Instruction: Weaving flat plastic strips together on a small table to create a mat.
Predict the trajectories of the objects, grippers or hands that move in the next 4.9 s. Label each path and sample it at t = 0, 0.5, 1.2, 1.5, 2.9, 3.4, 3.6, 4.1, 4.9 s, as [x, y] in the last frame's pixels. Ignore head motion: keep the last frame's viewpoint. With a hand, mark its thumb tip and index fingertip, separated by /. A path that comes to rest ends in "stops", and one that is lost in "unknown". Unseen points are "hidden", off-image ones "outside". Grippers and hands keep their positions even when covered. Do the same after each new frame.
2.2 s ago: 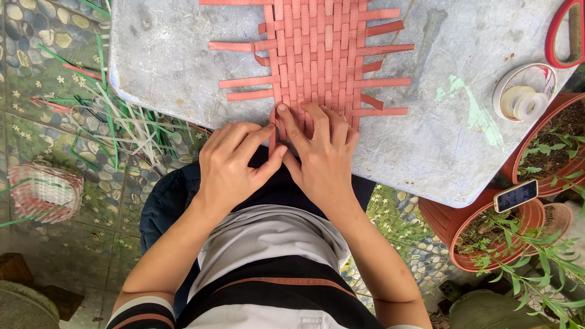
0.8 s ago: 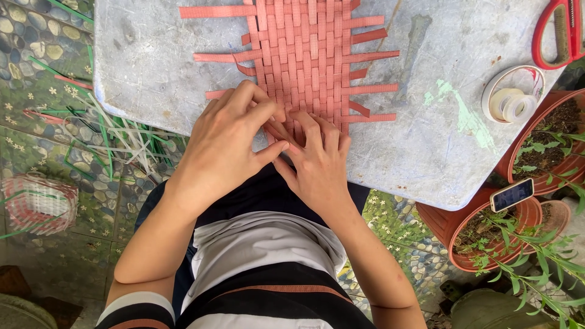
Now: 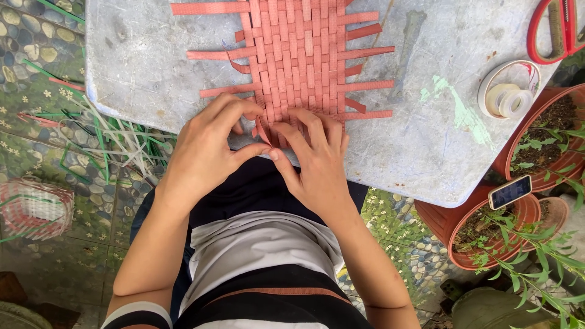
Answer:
left hand: [273, 149]/[260, 116] [265, 146]/[263, 118] [264, 128]/[257, 127] [263, 128]/[254, 127] [256, 125]/[256, 131] [258, 125]/[262, 132] [255, 133]/[261, 120] [253, 117]/[257, 108] [240, 114]/[245, 114]
right hand: [270, 149]/[275, 128] [269, 149]/[270, 145] [267, 141]/[279, 151] [272, 149]/[274, 141] [251, 192]/[269, 134] [261, 190]/[275, 133] [262, 190]/[276, 132] [263, 186]/[276, 132] [266, 159]/[275, 136]

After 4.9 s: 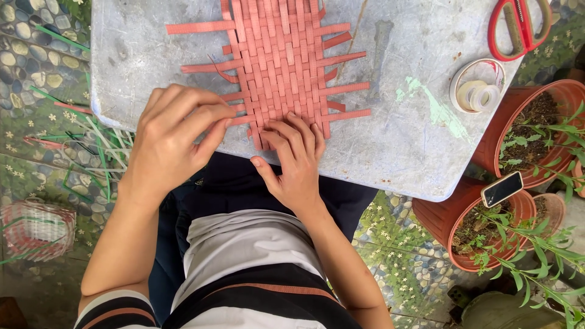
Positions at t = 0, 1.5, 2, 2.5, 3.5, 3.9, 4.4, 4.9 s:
pink woven plastic strip mat: [279, 60] [279, 49] [273, 45] [273, 45] [275, 41] [274, 42] [279, 42] [279, 42]
left hand: [228, 114]/[233, 114] [240, 131]/[253, 118] [235, 110]/[242, 95] [230, 100]/[236, 89] [260, 112]/[258, 90] [246, 103]/[247, 88] [270, 96]/[262, 62] [268, 94]/[258, 54]
right hand: [255, 157]/[263, 137] [357, 86]/[348, 70] unknown

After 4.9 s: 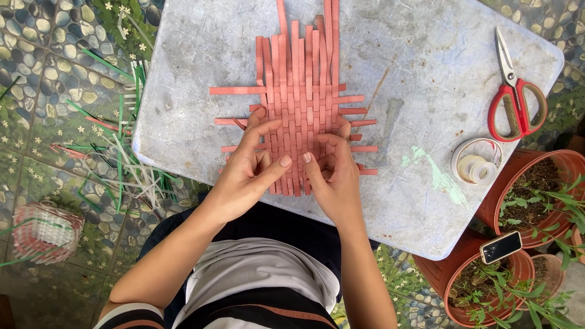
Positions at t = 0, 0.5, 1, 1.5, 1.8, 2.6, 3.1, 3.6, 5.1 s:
left hand: [287, 160]/[282, 123] [298, 175]/[288, 129] [286, 134]/[277, 76] [269, 112]/[265, 70] [265, 111]/[267, 70] [295, 124]/[314, 91] [300, 114]/[309, 93] [282, 123]/[306, 92] [278, 124]/[300, 87]
right hand: [309, 153]/[318, 141] [302, 154]/[316, 141] [301, 158]/[310, 146] stops

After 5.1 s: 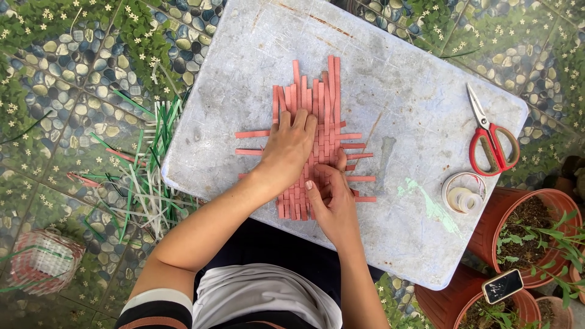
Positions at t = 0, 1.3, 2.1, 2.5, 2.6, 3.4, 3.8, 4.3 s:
left hand: [289, 154]/[308, 124] [322, 153]/[323, 122] [320, 150]/[324, 124] [320, 150]/[323, 125] [321, 150]/[322, 125] [323, 151]/[322, 121] stops

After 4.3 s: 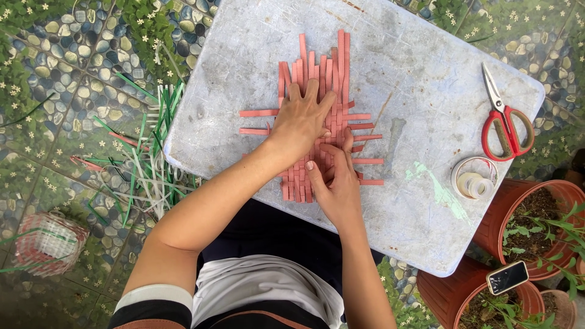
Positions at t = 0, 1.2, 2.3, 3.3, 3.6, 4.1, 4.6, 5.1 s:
pink woven plastic strip mat: [312, 129] [312, 129] [318, 122] [327, 110] [326, 111] [326, 111] [329, 117] [328, 119]
left hand: [326, 134]/[324, 102] [325, 152]/[327, 126] [243, 152]/[241, 119] [250, 158]/[253, 123] [290, 173]/[276, 111] [296, 178]/[280, 110] [321, 148]/[301, 89] [327, 136]/[280, 81]
right hand: [309, 164]/[319, 150] [323, 170]/[315, 163] [382, 200]/[398, 180] [319, 134]/[324, 112] [312, 137]/[318, 113] [312, 139]/[317, 114] [311, 143]/[320, 119] [310, 142]/[322, 119]

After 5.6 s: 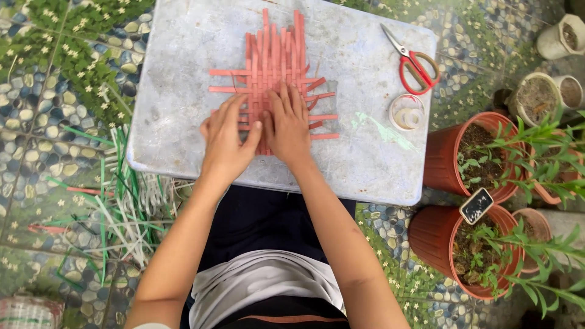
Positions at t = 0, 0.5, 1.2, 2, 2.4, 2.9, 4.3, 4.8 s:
left hand: [261, 125]/[249, 96] [263, 125]/[249, 103] [265, 178]/[239, 133] outside outside [351, 302]/[370, 307] [333, 257]/[351, 254] [333, 257]/[351, 254]
right hand: [265, 113]/[269, 93] [267, 113]/[272, 92] [267, 115]/[271, 92] [269, 114]/[272, 97] [270, 114]/[272, 97] [270, 115]/[274, 99] stops

